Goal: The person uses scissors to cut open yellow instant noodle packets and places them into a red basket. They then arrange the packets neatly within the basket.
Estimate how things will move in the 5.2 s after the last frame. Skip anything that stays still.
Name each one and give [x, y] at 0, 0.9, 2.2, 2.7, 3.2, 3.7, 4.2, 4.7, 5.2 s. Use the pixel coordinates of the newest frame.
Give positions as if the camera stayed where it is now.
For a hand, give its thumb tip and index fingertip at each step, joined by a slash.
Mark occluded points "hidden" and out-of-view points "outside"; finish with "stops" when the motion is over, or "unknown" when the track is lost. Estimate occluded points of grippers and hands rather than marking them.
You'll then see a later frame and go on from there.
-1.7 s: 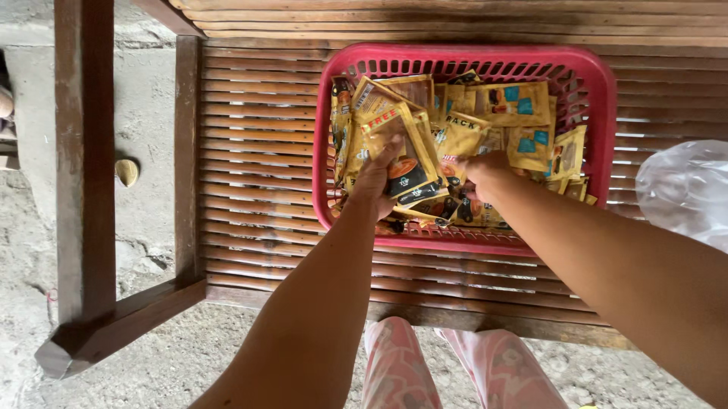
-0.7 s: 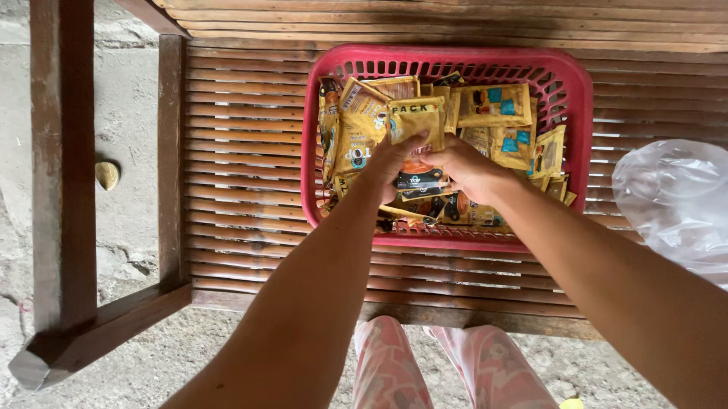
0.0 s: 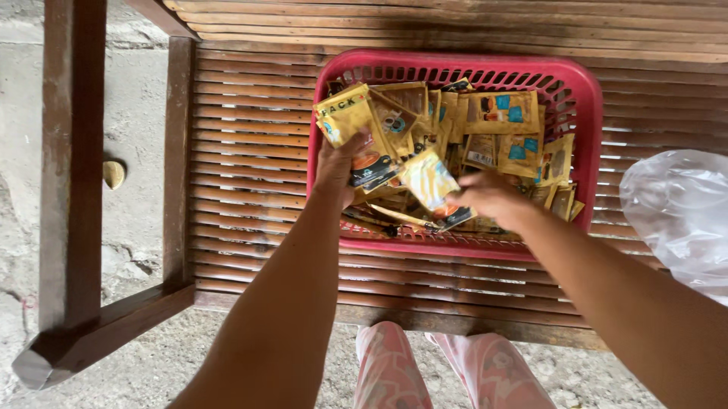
red plastic basket: [455, 153] [455, 153] [455, 153] [455, 153] [474, 153] [471, 150] [470, 142] [477, 150] [477, 150]
stack of yellow packets: [357, 139] [412, 144] [499, 115] [455, 94] [448, 39] [410, 62] [364, 52] [363, 84] [351, 88]
yellow packet: [436, 187] [414, 140] hidden hidden hidden hidden hidden hidden hidden
left hand: [369, 131]/[357, 122] [421, 127]/[402, 128] [391, 153]/[337, 135] [420, 159]/[380, 119] [412, 145]/[408, 177] [428, 125]/[403, 96] [415, 147]/[402, 115] [421, 155]/[410, 133] [415, 150]/[397, 132]
right hand: [448, 200]/[453, 189] [413, 155]/[419, 152] [486, 126]/[516, 114] [474, 119]/[490, 102] [489, 68]/[509, 23] [451, 97]/[468, 44] [408, 83]/[418, 49] [385, 112]/[400, 95] [386, 105]/[388, 99]

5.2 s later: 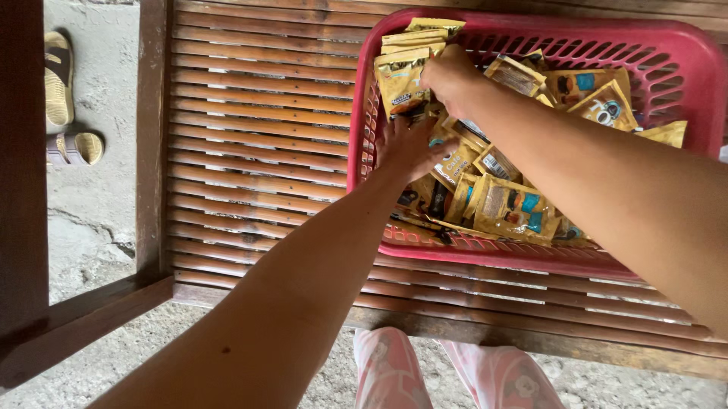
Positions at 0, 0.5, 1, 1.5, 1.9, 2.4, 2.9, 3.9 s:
red plastic basket: [535, 144] [535, 144] [535, 144] [535, 144] [535, 144] [538, 178] [549, 191] [549, 191]
stack of yellow packets: [409, 70] [431, 57] [447, 74] [454, 117] stops
left hand: [456, 145]/[432, 118] [440, 114]/[381, 66] [438, 110]/[376, 52] [419, 139]/[365, 103] [442, 197]/[417, 153] [436, 234]/[415, 207] [428, 194]/[418, 202] [445, 192]/[442, 202]
right hand: [422, 84]/[423, 75] [450, 87]/[445, 64] [451, 86]/[453, 29] [487, 82]/[484, 46] [484, 194]/[472, 136] [490, 207]/[481, 187] [448, 228]/[455, 174] [515, 189]/[505, 184]

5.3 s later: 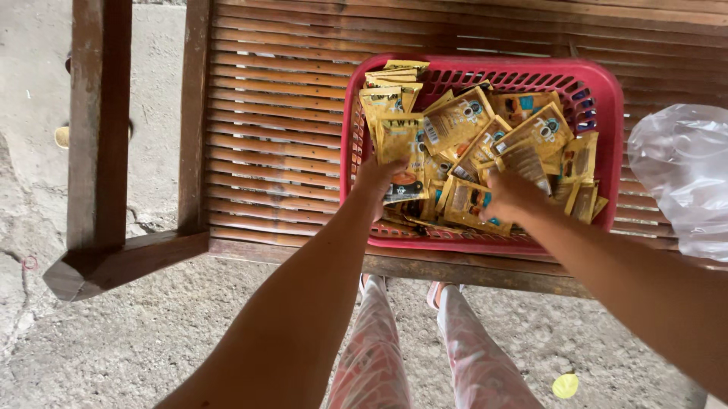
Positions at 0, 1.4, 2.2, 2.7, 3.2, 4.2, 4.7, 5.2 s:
stack of yellow packets: [400, 159] [393, 170] [422, 176] [389, 109] [375, 106] stops
left hand: [409, 160]/[401, 158] [392, 159]/[387, 156] [437, 170]/[425, 132] [371, 137]/[369, 140] [397, 140]/[374, 147] [376, 129]/[356, 157] [376, 129]/[350, 153] [385, 143]/[386, 150]
right hand: [487, 215]/[492, 190] [461, 196]/[450, 181] [431, 164]/[430, 118] [403, 108]/[404, 85] [387, 96]/[385, 67] [395, 103]/[415, 54] [398, 109]/[415, 61] [443, 106]/[432, 80]

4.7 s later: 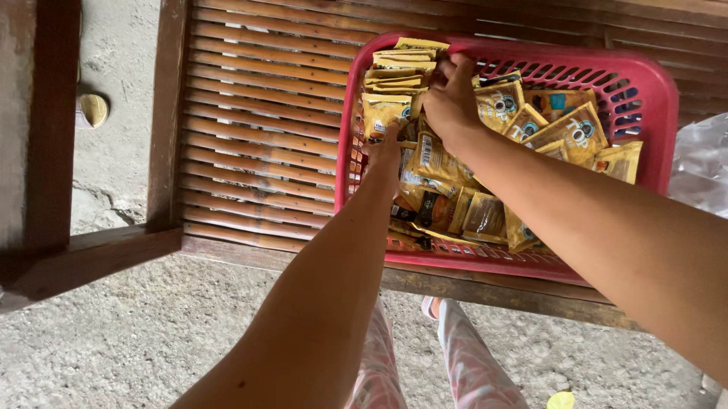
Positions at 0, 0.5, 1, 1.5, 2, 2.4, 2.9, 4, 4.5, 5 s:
stack of yellow packets: [391, 100] [411, 107] stops
stack of yellow packets: hidden hidden hidden [532, 121] [519, 172] [405, 176] [404, 178] [389, 179] [399, 190] [397, 184]
yellow and brown packet: hidden hidden hidden hidden hidden hidden [507, 152] [387, 178] hidden hidden
yellow packet: hidden hidden hidden hidden hidden hidden hidden [445, 164] [399, 188] [397, 183]
yellow packet: hidden hidden hidden hidden hidden hidden hidden [478, 108] [478, 108] [471, 134]
left hand: [394, 128]/[362, 151] [402, 143]/[402, 150] [416, 164]/[393, 161] [418, 179]/[403, 148] [447, 165]/[434, 164] [387, 165]/[392, 163] [392, 165]/[389, 156] [392, 169]/[385, 162] [406, 172]/[391, 165] [394, 165]/[388, 170]
right hand: [425, 108]/[450, 52] [475, 108]/[465, 76] [484, 176]/[497, 130] [557, 123]/[553, 117] [540, 179]/[528, 162] [447, 185]/[429, 139] [525, 163]/[529, 118] [456, 182]/[469, 170] [429, 150]/[428, 136] [487, 129]/[491, 126]

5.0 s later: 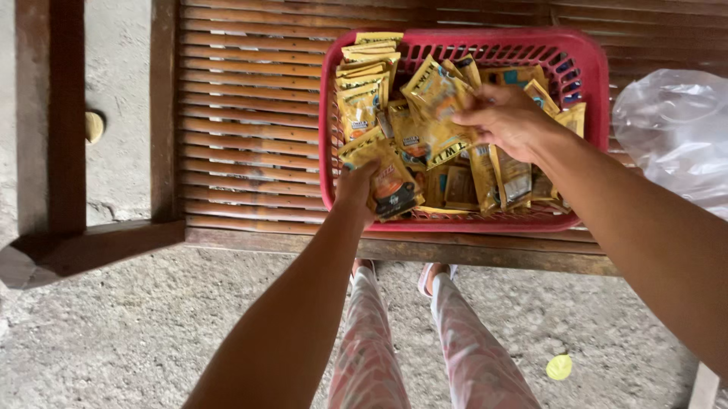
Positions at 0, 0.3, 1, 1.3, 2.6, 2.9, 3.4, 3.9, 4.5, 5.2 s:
stack of yellow packets: [382, 175] [417, 173] [410, 166] [405, 159] [433, 137] [412, 94] [375, 127] [370, 131] [364, 134] [364, 134]
stack of yellow packets: hidden hidden hidden hidden hidden hidden hidden hidden [441, 145] [412, 178]
yellow packet: [445, 123] [414, 157] [406, 153] hidden hidden hidden hidden hidden hidden hidden
yellow packet: hidden hidden [447, 103] [404, 155] hidden hidden hidden hidden hidden hidden
left hand: [378, 157]/[373, 163] [414, 139]/[385, 151] [405, 135]/[397, 142] [407, 132]/[391, 140] [392, 127]/[403, 136] [404, 177]/[386, 159] [411, 160]/[402, 175] [383, 147]/[390, 153] [432, 115]/[432, 128] [413, 147]/[417, 154]
right hand: [457, 117]/[461, 114] [431, 140]/[435, 132] [457, 111]/[455, 106] [427, 137]/[426, 128] [431, 139]/[428, 119] [410, 112]/[418, 85] [380, 141]/[386, 97] [406, 136]/[400, 111] [452, 124]/[452, 121] [455, 137]/[441, 129]

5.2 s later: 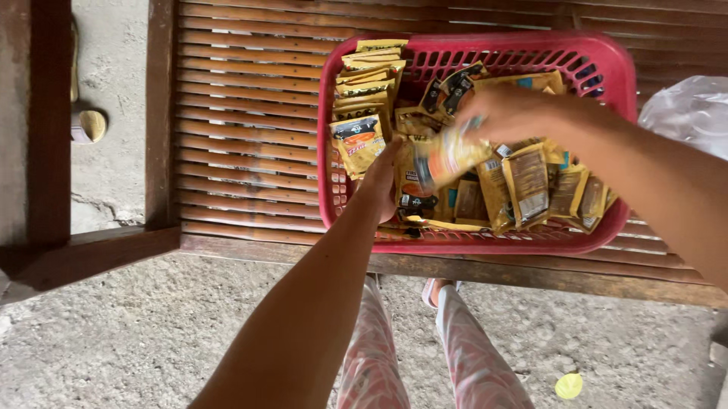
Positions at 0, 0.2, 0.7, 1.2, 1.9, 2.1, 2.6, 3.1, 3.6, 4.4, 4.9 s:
stack of yellow packets: [416, 182] [428, 184] [413, 184] [429, 176] [442, 170] [447, 163] [431, 134] [440, 167] [435, 172] [425, 177] [424, 180]
yellow packet: [452, 153] [437, 171] [413, 184] hidden hidden hidden hidden hidden hidden hidden hidden
yellow packet: hidden hidden [448, 125] [444, 176] [442, 169] [447, 161] hidden hidden hidden hidden hidden
yellow packet: hidden hidden hidden hidden [504, 77] [488, 98] [431, 130] [440, 163] hidden hidden hidden
yellow packet: hidden hidden hidden hidden [455, 220] [455, 220] [444, 211] [517, 114] [436, 170] [423, 175] hidden
yellow packet: hidden hidden hidden hidden hidden hidden hidden hidden hidden [466, 160] [424, 178]
left hand: [418, 150]/[422, 156] [429, 146]/[418, 147] [412, 170]/[412, 171] [436, 149]/[434, 154] [431, 154]/[432, 156] [437, 140]/[441, 144] [438, 117]/[432, 115] [449, 150]/[438, 143] [447, 150]/[424, 150] [429, 151]/[421, 155] [434, 170]/[421, 168]
right hand: [462, 140]/[448, 131] [433, 142]/[418, 127] [459, 118]/[454, 107] [441, 121]/[433, 119] [545, 60]/[554, 59] [536, 114]/[531, 115] [459, 219]/[470, 205] [524, 138]/[520, 135] [470, 156]/[480, 163] [483, 125]/[472, 123] [464, 124]/[466, 122]

